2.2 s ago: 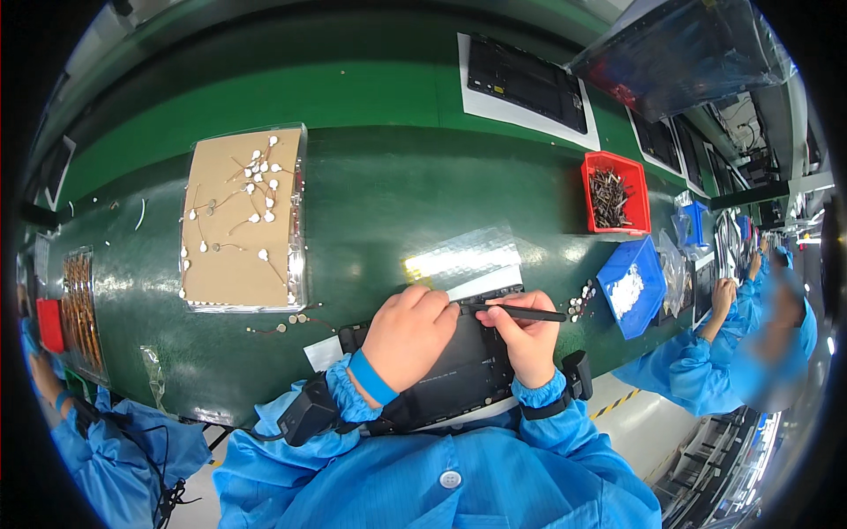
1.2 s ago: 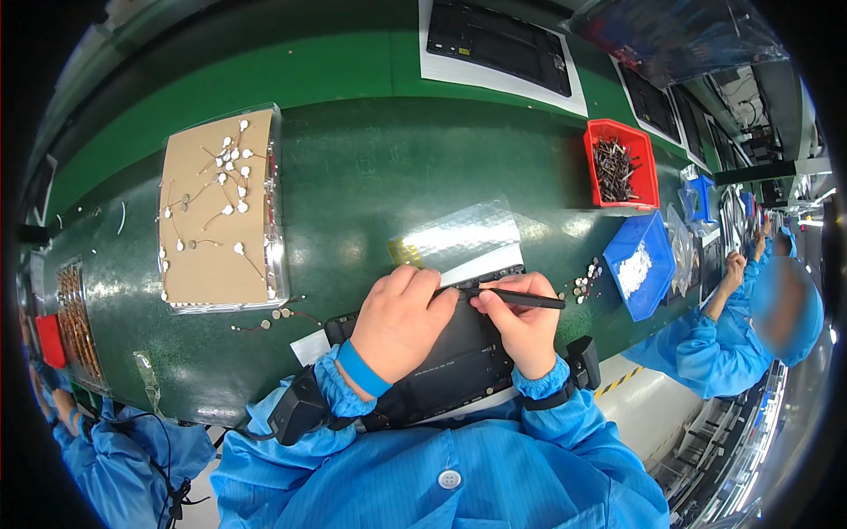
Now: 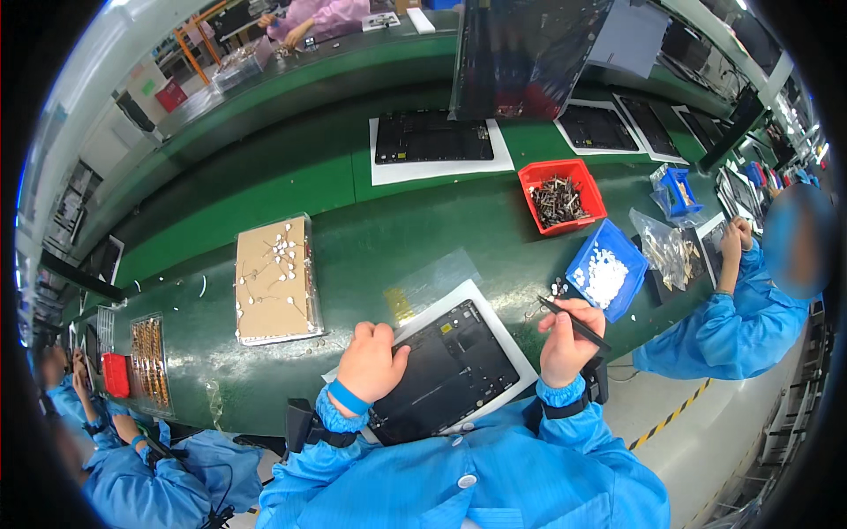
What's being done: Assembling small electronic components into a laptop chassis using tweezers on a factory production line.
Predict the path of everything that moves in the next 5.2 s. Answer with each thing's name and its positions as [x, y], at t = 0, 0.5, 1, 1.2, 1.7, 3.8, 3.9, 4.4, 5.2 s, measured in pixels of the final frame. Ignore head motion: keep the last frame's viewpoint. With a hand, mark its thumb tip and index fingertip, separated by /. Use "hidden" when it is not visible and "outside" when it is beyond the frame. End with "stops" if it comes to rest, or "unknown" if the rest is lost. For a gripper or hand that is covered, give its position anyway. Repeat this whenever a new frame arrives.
black tweezers: [576, 324] [580, 324] [565, 309] [563, 313] [561, 310] [595, 345] [591, 348] [587, 334] [500, 403]
black chassis on white foam sheet: [437, 373] [438, 378] [284, 150] [274, 163] [219, 197] stops
black chassis on white foam sheet: [434, 139] [434, 139] [434, 139] [434, 139] [405, 130] [412, 365] [412, 365] [412, 365] [415, 372]
tiny wired coin motor: hidden hidden hidden hidden hidden [555, 327] [554, 327] [550, 334] [473, 405]
left hand: [404, 349]/[387, 339] [400, 364]/[387, 360] [243, 141]/[245, 135] [238, 151]/[241, 143] [340, 182]/[336, 177] [553, 330]/[551, 332] [550, 331]/[548, 330] [548, 340]/[548, 331] [430, 336]/[432, 319]
right hand: [559, 314]/[575, 313] [565, 316]/[580, 315] [550, 304]/[564, 301] [549, 307]/[562, 304] [546, 305]/[559, 302] [566, 331]/[567, 324] [565, 332]/[567, 326] [576, 322]/[583, 318] [481, 404]/[479, 398]

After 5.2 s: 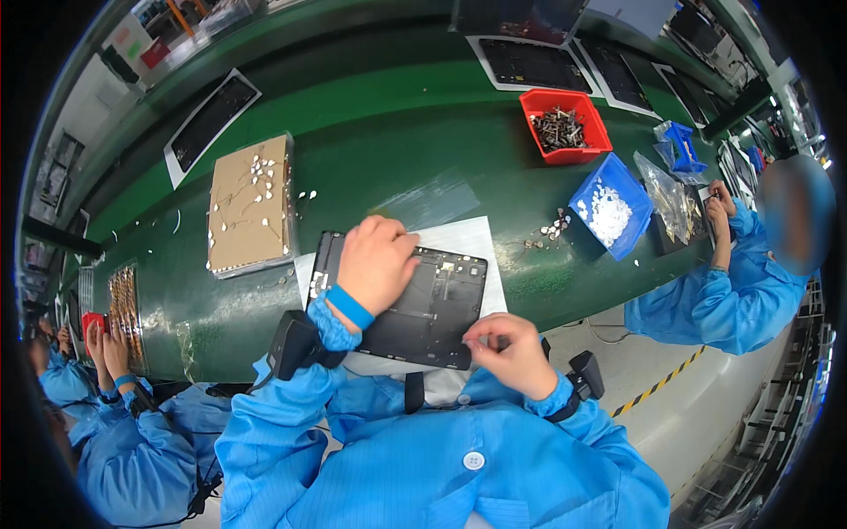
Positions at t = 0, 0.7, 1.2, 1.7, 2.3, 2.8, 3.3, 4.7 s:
black tweezers: [495, 343] [446, 363] [439, 354] [550, 132] [576, 119] [504, 246] [495, 239] [438, 212]
left hand: [417, 264]/[420, 243] [403, 263]/[398, 249] [404, 266]/[397, 252] [406, 282]/[395, 265] [405, 283]/[392, 264] [404, 282]/[391, 261] [405, 284]/[392, 254] [412, 283]/[399, 236]
right hand: [473, 343]/[471, 336] [439, 365]/[436, 359] [439, 355]/[442, 346] [552, 144]/[560, 138] [574, 129]/[579, 122] [486, 257]/[490, 254] [485, 247]/[497, 243] [413, 221]/[420, 211]

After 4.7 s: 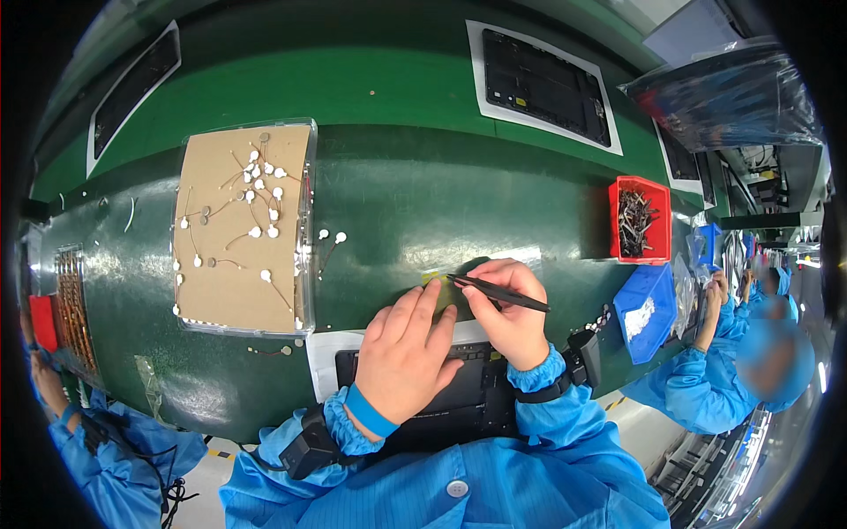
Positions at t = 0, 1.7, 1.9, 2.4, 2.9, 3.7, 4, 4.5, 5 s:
black tweezers: [503, 292] [522, 361] [521, 362] [519, 361] [582, 377] [587, 344] [581, 346] [586, 351] [609, 374]
black chassis on white foam sheet: [430, 394] [428, 397] [430, 394] [428, 395] [431, 386] [302, 44] [238, 56] [194, 69] [194, 69]
black chassis on white foam sheet: [545, 86] [545, 86] [545, 86] [545, 86] [545, 86] [545, 86] [545, 86] [478, 55] [432, 53]
left hand: [453, 363]/[452, 312] [445, 363]/[462, 351] [435, 349]/[445, 331] [432, 350]/[430, 334] [422, 352]/[407, 345] outside [222, 12]/[226, 10] [329, 60]/[309, 54] [331, 28]/[316, 34]
right hand: [468, 292]/[480, 284] [492, 358]/[506, 352] [488, 359]/[504, 352] [489, 358]/[503, 350] [565, 371]/[580, 370] [571, 336]/[587, 336] [562, 337]/[581, 336] [569, 343]/[586, 341] [603, 364]/[608, 358]

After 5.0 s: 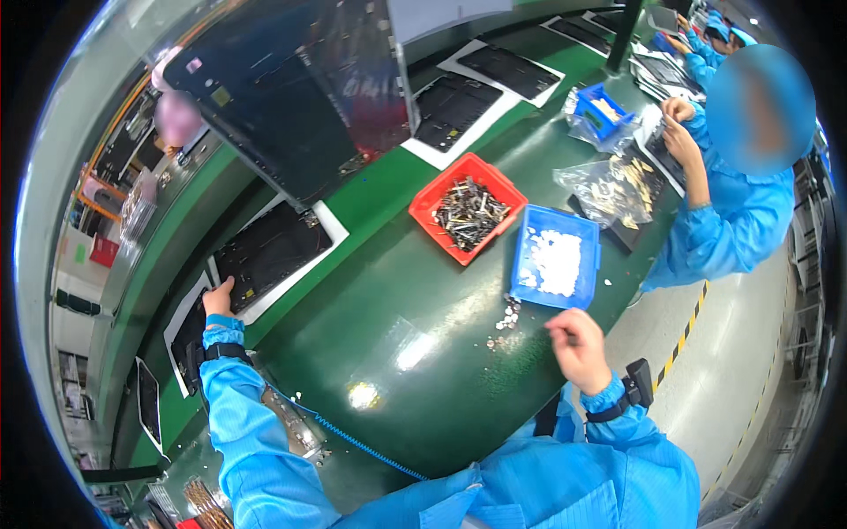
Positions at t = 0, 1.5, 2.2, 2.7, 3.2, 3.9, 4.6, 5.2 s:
black tweezers: [569, 337] [541, 349] [568, 287] [526, 402] [500, 430] [471, 444] [477, 393] [439, 192]
black chassis on white foam sheet: [270, 251] [384, 438] [384, 438] [384, 438] [384, 438] [395, 442] [406, 441] [424, 438]
tiny wired coin motor: hidden [509, 363] [504, 360] [488, 413] [460, 443] [456, 449] hidden hidden
left hand: [226, 275]/[225, 282] [507, 374]/[505, 365] [501, 371]/[500, 360] [483, 429]/[488, 413] [460, 449]/[456, 439] [360, 422]/[352, 411] [362, 421]/[361, 420] [382, 422]/[378, 421]
right hand: [556, 333]/[552, 328] [518, 363]/[513, 355] [562, 298]/[557, 285] [495, 417]/[490, 410] [467, 444]/[461, 442] [469, 447]/[461, 444] [464, 406]/[466, 392] [448, 201]/[452, 193]

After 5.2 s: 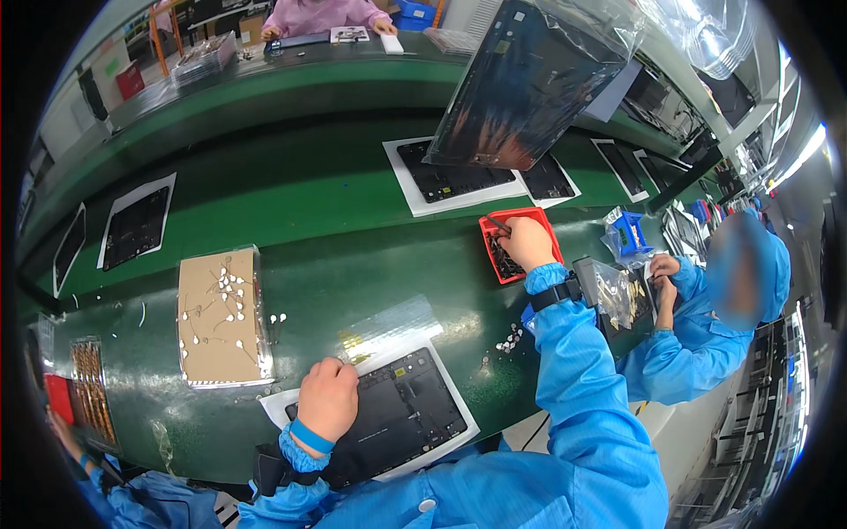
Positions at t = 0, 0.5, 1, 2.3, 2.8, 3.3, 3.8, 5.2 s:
black tweezers: [499, 225] [557, 238] [447, 339] [408, 336] [433, 365] [432, 368] [430, 370] [538, 363]
black chassis on white foam sheet: [384, 417] [382, 419] [381, 420] [365, 422] [367, 421] [368, 422] [368, 423] [389, 378]
left hand: [352, 382]/[350, 380] [357, 379]/[356, 367] [357, 382]/[363, 365] [365, 385]/[365, 374] [361, 384]/[363, 367] [358, 386]/[364, 377] [366, 392]/[376, 379] [345, 346]/[346, 332]
right hand: [502, 235]/[508, 232] [518, 253]/[520, 250] [430, 350]/[436, 346] [382, 343]/[390, 335] [407, 374]/[418, 364] [404, 378]/[414, 369] [402, 378]/[410, 371] [509, 362]/[526, 355]

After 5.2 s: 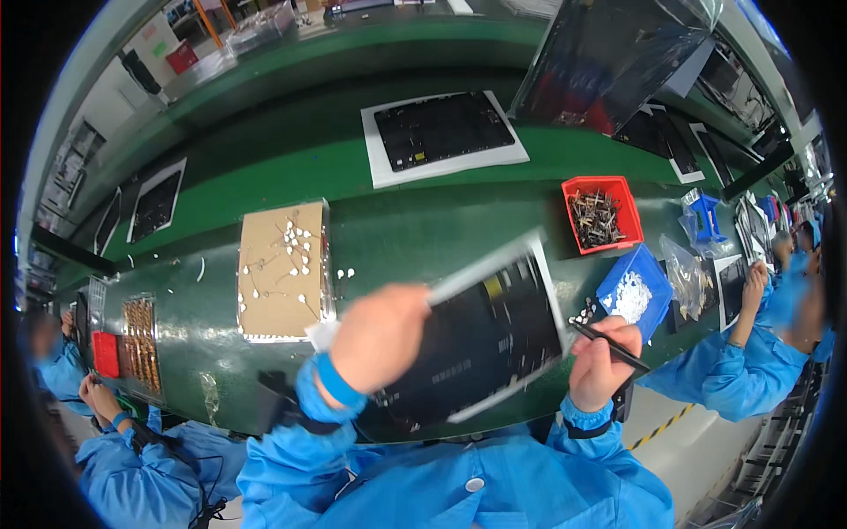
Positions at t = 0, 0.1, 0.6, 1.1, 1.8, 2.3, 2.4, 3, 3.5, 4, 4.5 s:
black tweezers: [610, 345] [606, 333] [571, 327] [628, 346] [541, 338] [582, 334] [597, 344] [596, 382] [596, 400] [504, 410] [474, 410]
black chassis on white foam sheet: [457, 344] [406, 221] [266, 157] [231, 165] stops
black chassis on white foam sheet: [443, 130] [443, 130] [443, 130] [426, 128] [407, 96] [460, 423] [445, 406] [429, 369] [429, 369] [426, 382] [429, 377]
tiny wired coin motor: hidden hidden hidden hidden hidden [571, 323] [581, 327] [574, 347] [560, 376] [484, 410] hidden
left hand: [413, 306]/[416, 291] [322, 185]/[324, 177] [233, 137]/[229, 130] [332, 152]/[337, 147] [314, 71]/[312, 54] [445, 376]/[465, 370] [470, 371]/[482, 365] [570, 360]/[570, 350] [552, 385]/[553, 376] [451, 343]/[448, 325] [436, 332]/[433, 313]
right hand: [581, 339]/[598, 334] [587, 326]/[603, 324] [550, 319]/[564, 319] [608, 331]/[623, 332] [547, 339]/[552, 332] [570, 337]/[575, 328] [583, 339]/[588, 332] [578, 357]/[588, 354] [577, 382]/[582, 370] [493, 412]/[494, 406] [476, 415]/[481, 410]

